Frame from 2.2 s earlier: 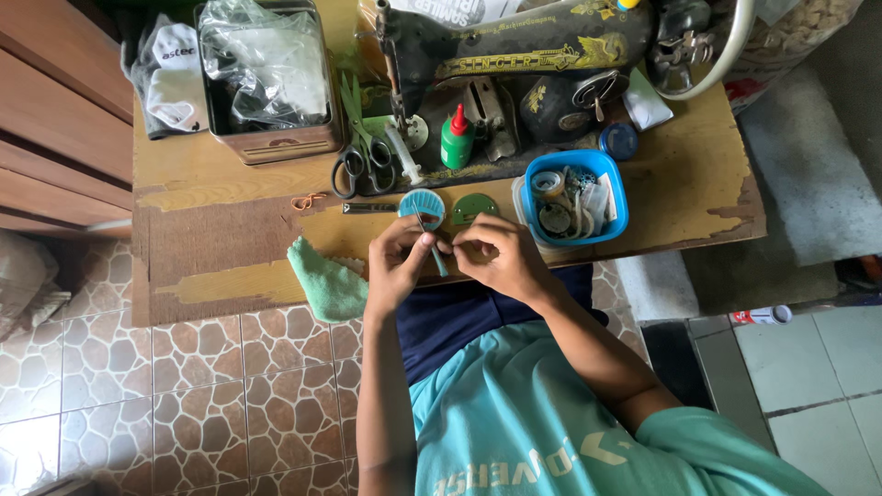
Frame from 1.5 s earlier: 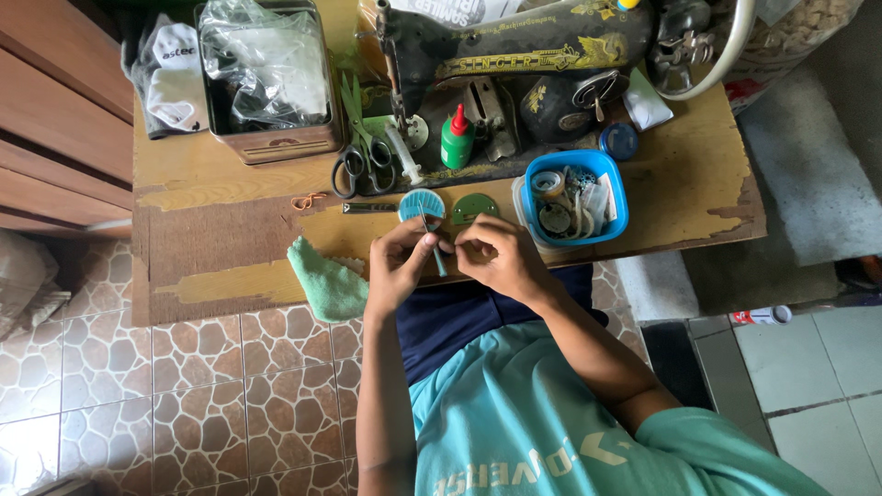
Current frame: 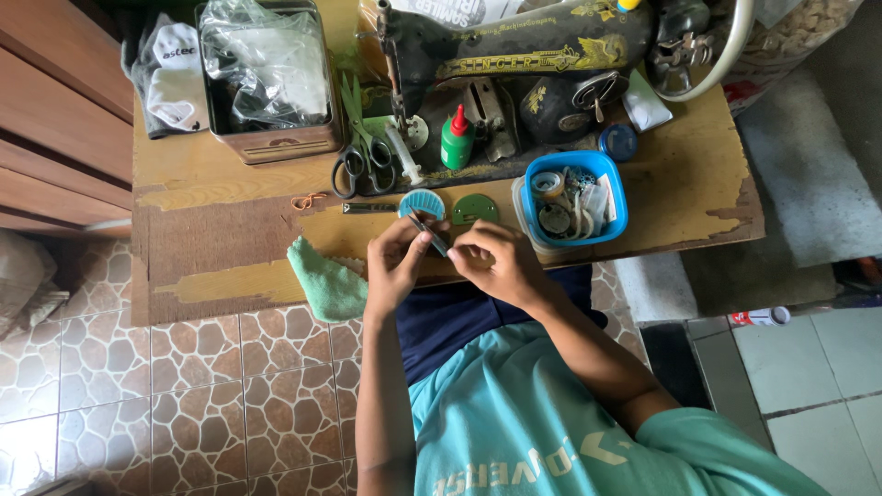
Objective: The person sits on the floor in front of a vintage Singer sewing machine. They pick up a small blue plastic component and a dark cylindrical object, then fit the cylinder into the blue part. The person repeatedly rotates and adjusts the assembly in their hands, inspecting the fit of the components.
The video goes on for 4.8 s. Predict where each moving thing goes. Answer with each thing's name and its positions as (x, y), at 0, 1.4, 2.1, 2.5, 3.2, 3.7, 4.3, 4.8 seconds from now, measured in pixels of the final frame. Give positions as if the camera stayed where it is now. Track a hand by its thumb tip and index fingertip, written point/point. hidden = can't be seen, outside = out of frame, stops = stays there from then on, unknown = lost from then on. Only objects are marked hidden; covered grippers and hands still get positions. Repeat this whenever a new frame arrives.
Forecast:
right hand: (452, 252)/(460, 248) (441, 257)/(445, 239) (442, 259)/(444, 244) (445, 260)/(446, 247) (445, 259)/(457, 255) (444, 258)/(444, 244) stops

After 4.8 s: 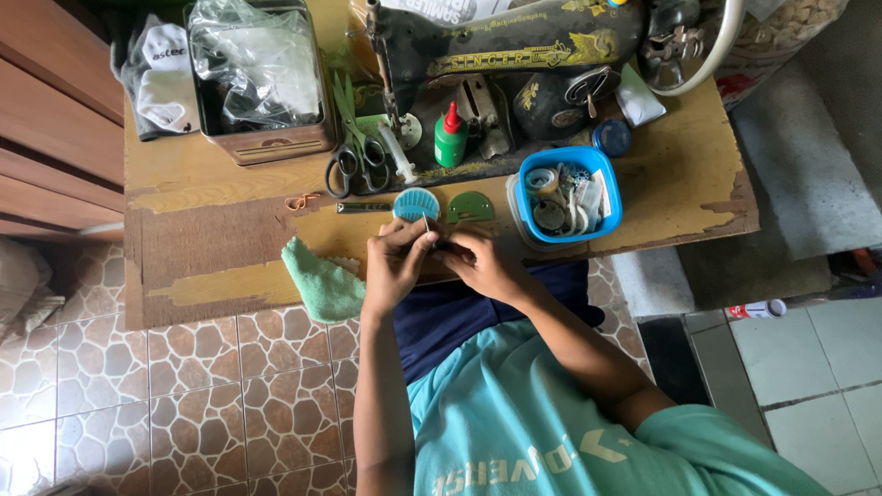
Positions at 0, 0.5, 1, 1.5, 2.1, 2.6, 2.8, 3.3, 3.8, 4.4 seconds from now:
metal thread snips: (431, 234) (431, 235) (430, 233) (430, 233) (431, 234) (437, 232) (444, 224) (445, 222) (514, 216) (574, 200)
left hand: (435, 236)/(434, 222) (434, 236)/(433, 225) (434, 233)/(432, 221) (433, 234)/(432, 223) (434, 234)/(432, 221) (431, 231)/(432, 222) (437, 236)/(434, 226) (434, 233)/(430, 230) (498, 228)/(492, 224) (564, 220)/(558, 203)
right hand: (440, 256)/(436, 236) (438, 256)/(438, 237) (438, 256)/(439, 237) (437, 256)/(441, 241) (437, 256)/(436, 237) (449, 245)/(448, 244) (458, 236)/(459, 240) (449, 247)/(452, 229) (524, 228)/(521, 211) (574, 218)/(584, 187)

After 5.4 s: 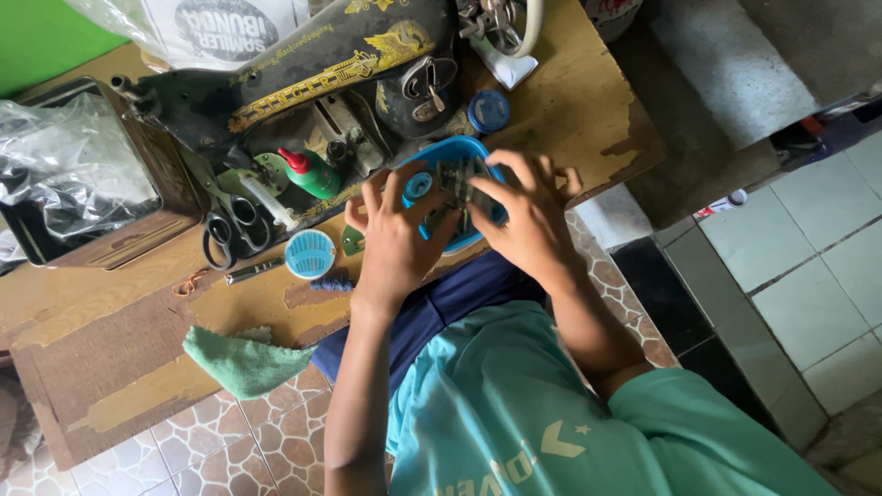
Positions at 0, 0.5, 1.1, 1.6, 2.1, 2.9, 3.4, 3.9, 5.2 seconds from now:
left hand: (456, 219)/(450, 197) (462, 231)/(457, 223) (460, 240)/(460, 219) (463, 244)/(458, 216) (455, 233)/(441, 211) (462, 239)/(451, 222) (471, 243)/(457, 218) (472, 245)/(458, 221) (389, 270)/(390, 268)
right hand: (469, 209)/(475, 186) (470, 199)/(471, 178) (463, 193)/(462, 166) (468, 188)/(472, 163) (442, 193)/(439, 164) (469, 190)/(479, 152) (462, 194)/(470, 157) (464, 195)/(466, 154) (471, 189)/(477, 161)

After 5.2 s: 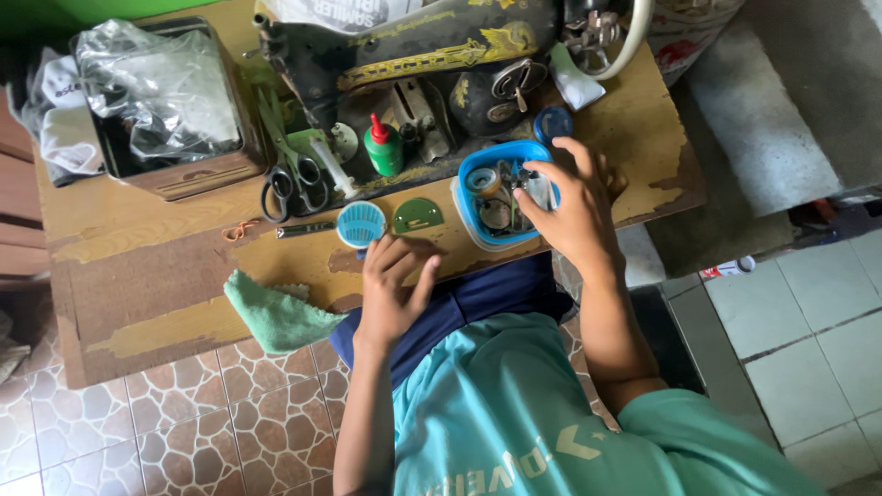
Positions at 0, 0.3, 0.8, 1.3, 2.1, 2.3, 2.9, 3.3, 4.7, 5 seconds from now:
left hand: (434, 260)/(435, 258) (376, 269)/(372, 278) (343, 275)/(326, 266) (351, 276)/(330, 258) (375, 281)/(357, 261) (380, 280)/(364, 265) (379, 276)/(356, 256) (373, 273)/(354, 266) (368, 273)/(351, 251) (368, 270)/(351, 249)
right hand: (518, 197)/(529, 171) (489, 228)/(487, 214) (413, 274)/(408, 269) (383, 270)/(383, 250) (392, 277)/(387, 257) (388, 279)/(385, 262) (390, 268)/(385, 249) (390, 279)/(387, 260) (393, 267)/(388, 246) (394, 267)/(385, 247)

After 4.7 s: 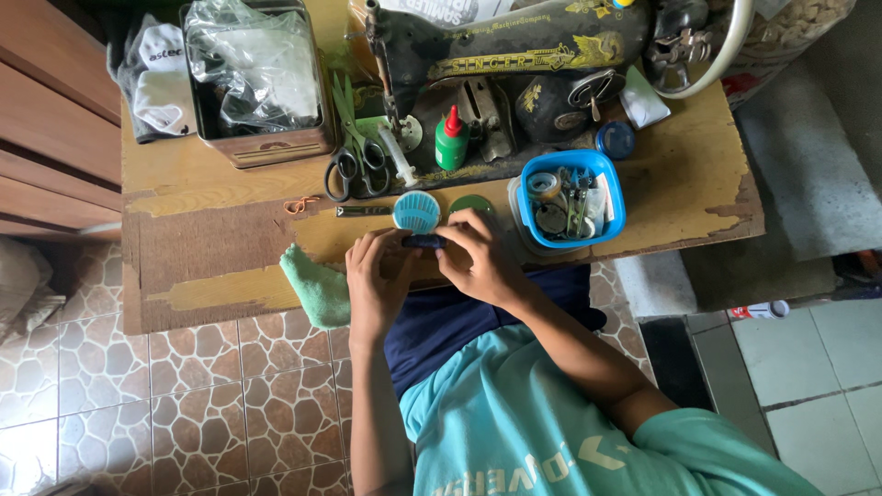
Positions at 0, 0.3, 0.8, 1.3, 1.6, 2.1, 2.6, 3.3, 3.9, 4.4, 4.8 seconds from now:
round light blue needle case: (416, 212) (416, 212) (416, 212) (411, 216) (413, 216) (411, 213) (408, 222) (425, 225) (423, 223) (439, 214) (438, 219)
left hand: (416, 255)/(405, 231) (416, 252)/(405, 230) (415, 250)/(408, 236) (405, 251)/(390, 227) (407, 249)/(394, 227) (407, 248)/(393, 225) (407, 248)/(391, 227) (430, 258)/(399, 221) (426, 255)/(394, 221) (434, 249)/(412, 216) (424, 249)/(405, 223)
right hand: (440, 253)/(438, 232) (441, 254)/(436, 233) (442, 249)/(436, 230) (424, 240)/(428, 208) (419, 238)/(427, 198) (419, 229)/(426, 194) (422, 231)/(419, 205) (441, 234)/(447, 213) (446, 236)/(446, 212) (446, 240)/(463, 200) (447, 239)/(460, 202)

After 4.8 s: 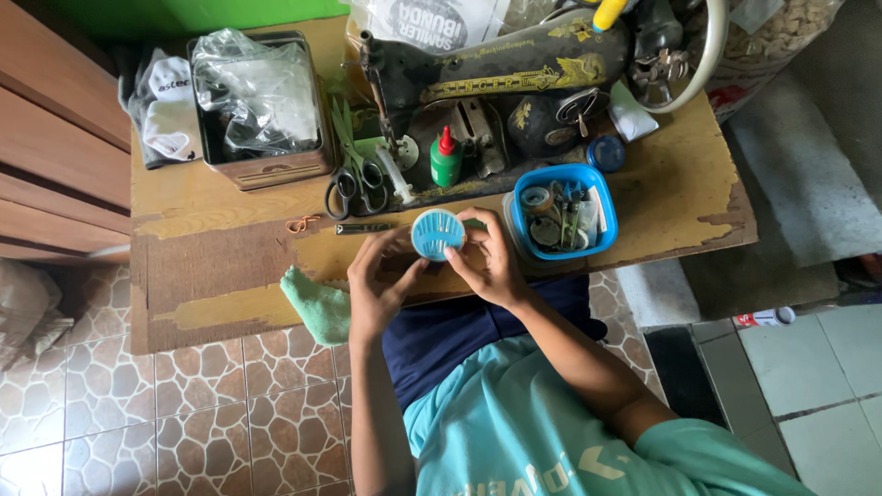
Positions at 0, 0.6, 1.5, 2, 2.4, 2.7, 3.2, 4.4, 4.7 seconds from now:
left hand: (425, 264)/(406, 238) (429, 268)/(402, 223) (424, 265)/(401, 219) (421, 261)/(403, 220) (416, 256)/(404, 223) (414, 255)/(404, 221) (416, 256)/(403, 223) (410, 249)/(404, 227) (407, 251)/(403, 233)

